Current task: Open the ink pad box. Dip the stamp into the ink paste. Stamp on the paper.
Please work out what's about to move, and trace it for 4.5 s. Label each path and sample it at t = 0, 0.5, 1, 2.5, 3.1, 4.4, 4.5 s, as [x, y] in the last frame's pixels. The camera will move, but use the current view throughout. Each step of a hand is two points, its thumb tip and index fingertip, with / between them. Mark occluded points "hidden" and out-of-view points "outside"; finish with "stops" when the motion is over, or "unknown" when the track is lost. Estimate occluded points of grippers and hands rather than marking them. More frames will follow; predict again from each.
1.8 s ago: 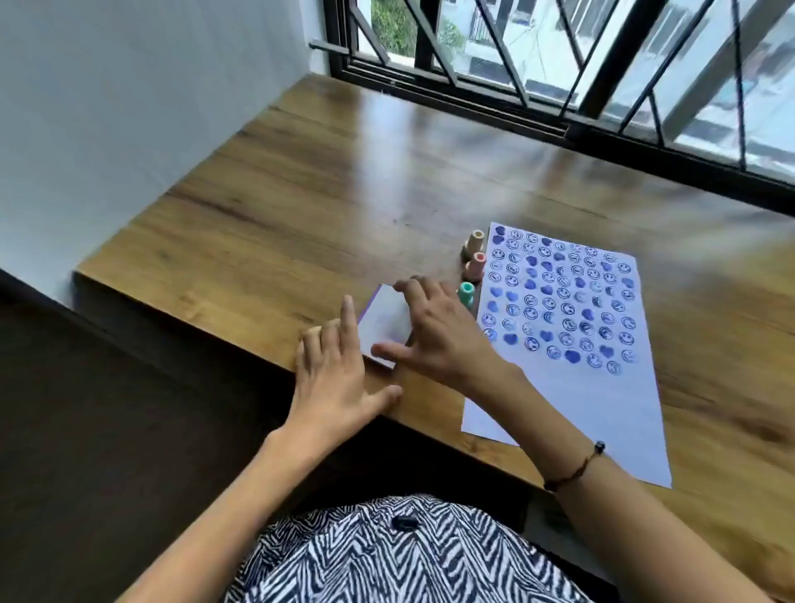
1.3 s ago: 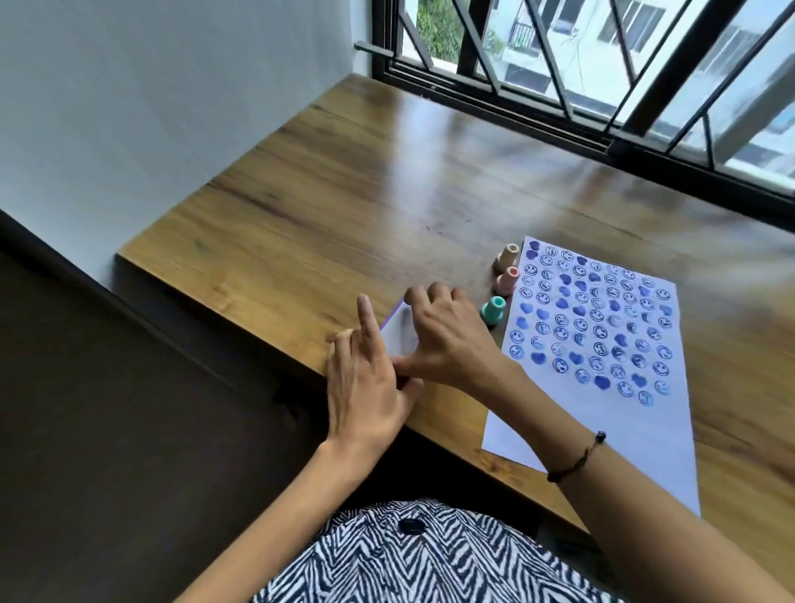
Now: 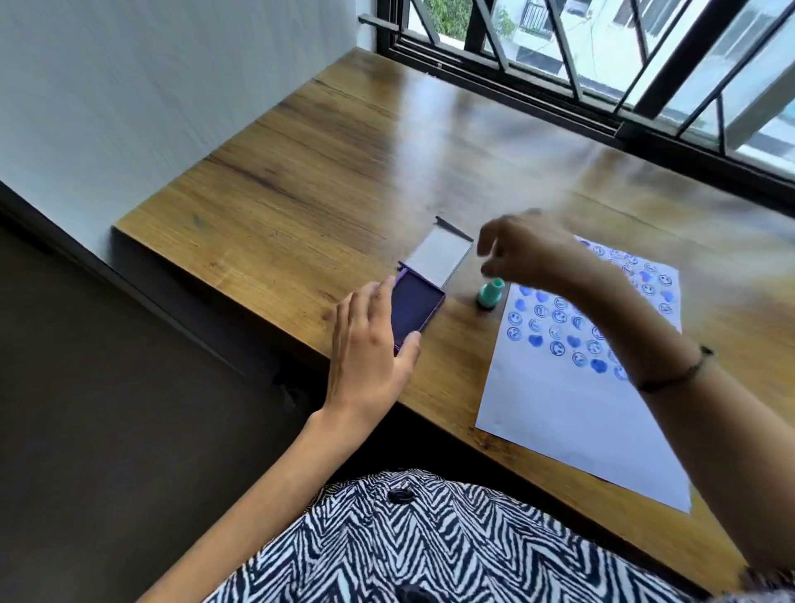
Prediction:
teal stamp: [491, 293] [426, 311] [415, 272] [390, 314] [603, 347] [660, 390] [659, 387]
teal stamp cap: hidden [413, 315] [370, 297] [366, 304] [558, 379] [621, 420] [620, 420]
left hand: [414, 328]/[389, 274] [412, 322]/[415, 300] [374, 303]/[374, 296] [365, 306]/[372, 302] [557, 388]/[559, 367] [632, 427]/[620, 403] [630, 429]/[621, 402]
right hand: [488, 259]/[479, 248] [424, 310]/[419, 303] [427, 279]/[413, 274] [390, 315]/[390, 301] [598, 346]/[600, 332] [676, 392]/[666, 381] [674, 387]/[665, 378]

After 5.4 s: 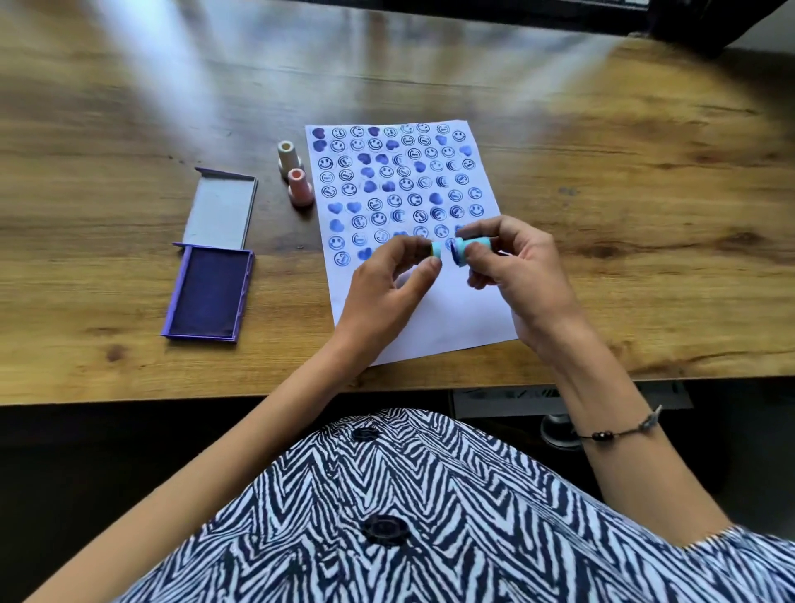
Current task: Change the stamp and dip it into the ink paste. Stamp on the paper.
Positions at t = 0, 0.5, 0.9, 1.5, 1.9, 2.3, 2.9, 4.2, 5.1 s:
teal stamp: [470, 249] [361, 255] [231, 286] [169, 333] [148, 289] [173, 300] [185, 294] [325, 277] [339, 295]
teal stamp cap: [436, 250] [342, 258] [220, 308] [146, 354] [144, 353] [143, 346] [156, 344] [347, 326] [330, 291]
left hand: [435, 259]/[435, 247] [347, 267]/[347, 251] [231, 314]/[230, 300] [147, 357]/[154, 345] [146, 356]/[157, 344] [149, 349]/[159, 338] [159, 345]/[163, 337] [349, 329]/[343, 311] [333, 302]/[333, 282]
right hand: [463, 247]/[460, 235] [368, 253]/[357, 243] [250, 281]/[230, 275] [179, 327]/[176, 311] [179, 279]/[161, 275] [205, 286]/[180, 288] [209, 277]/[185, 275] [318, 290]/[339, 266] [344, 291]/[340, 278]

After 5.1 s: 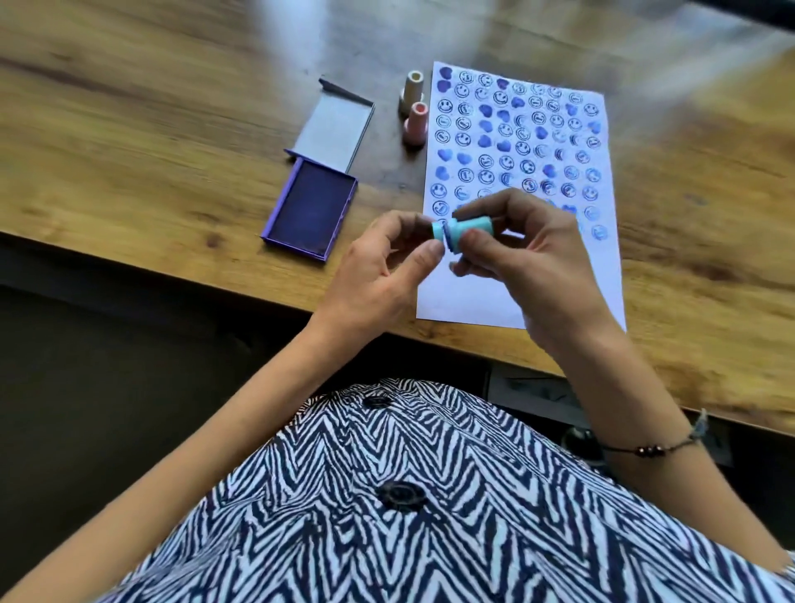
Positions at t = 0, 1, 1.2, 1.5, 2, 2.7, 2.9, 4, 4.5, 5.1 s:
teal stamp: [468, 231] [431, 182] [429, 186] [407, 202] [406, 209] stops
pink stamp: [416, 123] [416, 123] [416, 123] [416, 123] [376, 139] [300, 169] hidden hidden hidden [396, 115]
teal stamp cap: [439, 231] [407, 181] [404, 186] hidden hidden hidden hidden hidden hidden hidden
pink stamp cap: hidden hidden hidden hidden hidden [230, 194] [225, 204] [275, 225] [279, 227] [370, 230]
left hand: [441, 243]/[443, 224] [400, 183]/[414, 176] [401, 190]/[410, 183] [358, 183]/[374, 183] [307, 169]/[328, 165] [239, 199]/[240, 193] [234, 207]/[237, 205] [283, 222]/[287, 224] [284, 225]/[289, 226] [379, 237]/[378, 228]
right hand: [454, 234]/[458, 219] [415, 182]/[420, 169] [409, 183]/[415, 176] [406, 199]/[406, 185] [414, 124]/[405, 118] [295, 162]/[283, 160] [296, 216]/[289, 217] [323, 173]/[308, 173] [315, 195]/[299, 194] [395, 111]/[376, 103]

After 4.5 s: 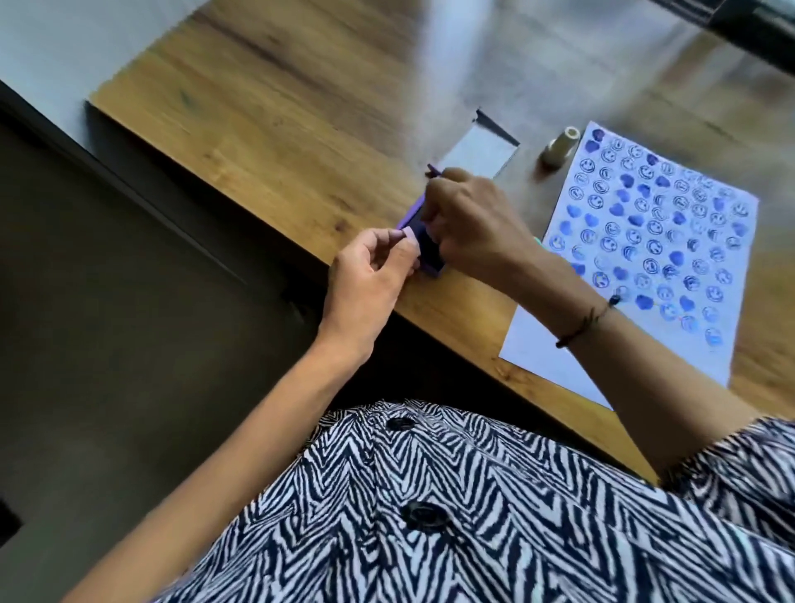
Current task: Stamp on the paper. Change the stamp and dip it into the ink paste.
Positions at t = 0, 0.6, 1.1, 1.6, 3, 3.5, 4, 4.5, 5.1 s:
pink stamp: hidden [563, 170] [585, 285] [573, 286] [597, 338] [582, 224] [542, 223] stops
cream stamp: [562, 145] [562, 145] [562, 145] [562, 145] [562, 145] [562, 145] [562, 145] [476, 196] [456, 201]
pink stamp cap: [409, 234] [495, 264] [555, 340] [549, 333] [570, 328] hidden hidden hidden hidden
cream stamp cap: hidden hidden hidden hidden hidden hidden hidden [465, 197] [406, 205]
left hand: [414, 234]/[417, 236] [503, 274]/[501, 265] [575, 342]/[558, 323] [569, 335]/[560, 313] [567, 334]/[576, 322] [525, 259]/[531, 245] [517, 237]/[535, 220] [466, 207]/[470, 190] [408, 209]/[414, 210]
right hand: [444, 214]/[429, 208] [558, 164]/[542, 153] [592, 275]/[590, 269] [588, 283]/[582, 273] [578, 323]/[581, 336] [582, 212]/[575, 209] [580, 127]/[579, 106] [483, 200]/[470, 187] [457, 203]/[443, 190]

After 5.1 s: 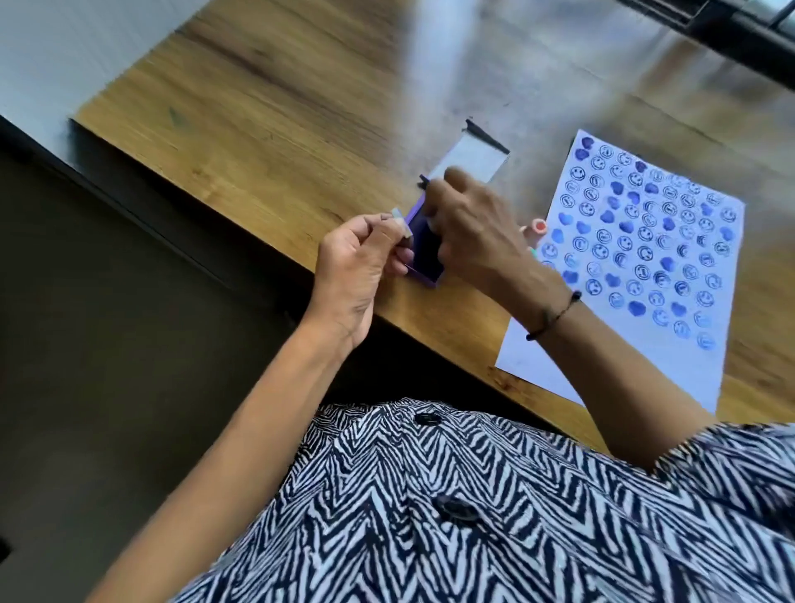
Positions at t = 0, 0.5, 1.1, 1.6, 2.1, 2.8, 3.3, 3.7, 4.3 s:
cream stamp: [450, 212] [437, 214] [501, 238] [570, 264] [597, 303] [586, 306] [609, 300] [680, 349] [627, 313]
cream stamp cap: [400, 219] [401, 228] [398, 237] [543, 297] [574, 339] [568, 334] [567, 335] [583, 332] [600, 302]
left hand: [402, 223]/[408, 223] [403, 227]/[411, 233] [400, 236]/[411, 244] [545, 308]/[553, 298] [584, 344]/[569, 322] [583, 339]/[567, 319] [587, 338]/[570, 317] [594, 336]/[584, 318] [597, 312]/[602, 295]
right hand: [451, 214]/[436, 201] [446, 200]/[437, 192] [427, 229]/[416, 223] [555, 265]/[564, 248] [611, 296]/[605, 286] [605, 303]/[600, 291] [623, 295]/[613, 287] [659, 337]/[673, 333] [608, 301]/[619, 303]

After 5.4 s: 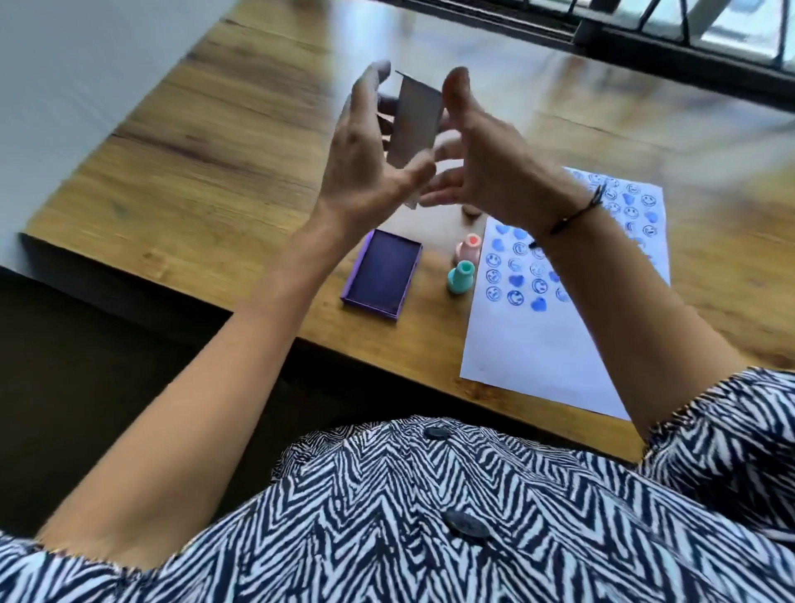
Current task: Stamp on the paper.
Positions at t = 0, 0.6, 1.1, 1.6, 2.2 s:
grey ink pad lid: [415, 131] [382, 272] [385, 277] [373, 282] [373, 286]
left hand: [435, 150]/[385, 69] [310, 237]/[317, 208] [344, 258]/[349, 232] [346, 264]/[355, 237] [346, 267]/[360, 237]
right hand: [447, 74]/[404, 146] [394, 310]/[392, 248] [398, 326]/[394, 261] [381, 330]/[375, 257] [380, 331]/[369, 269]

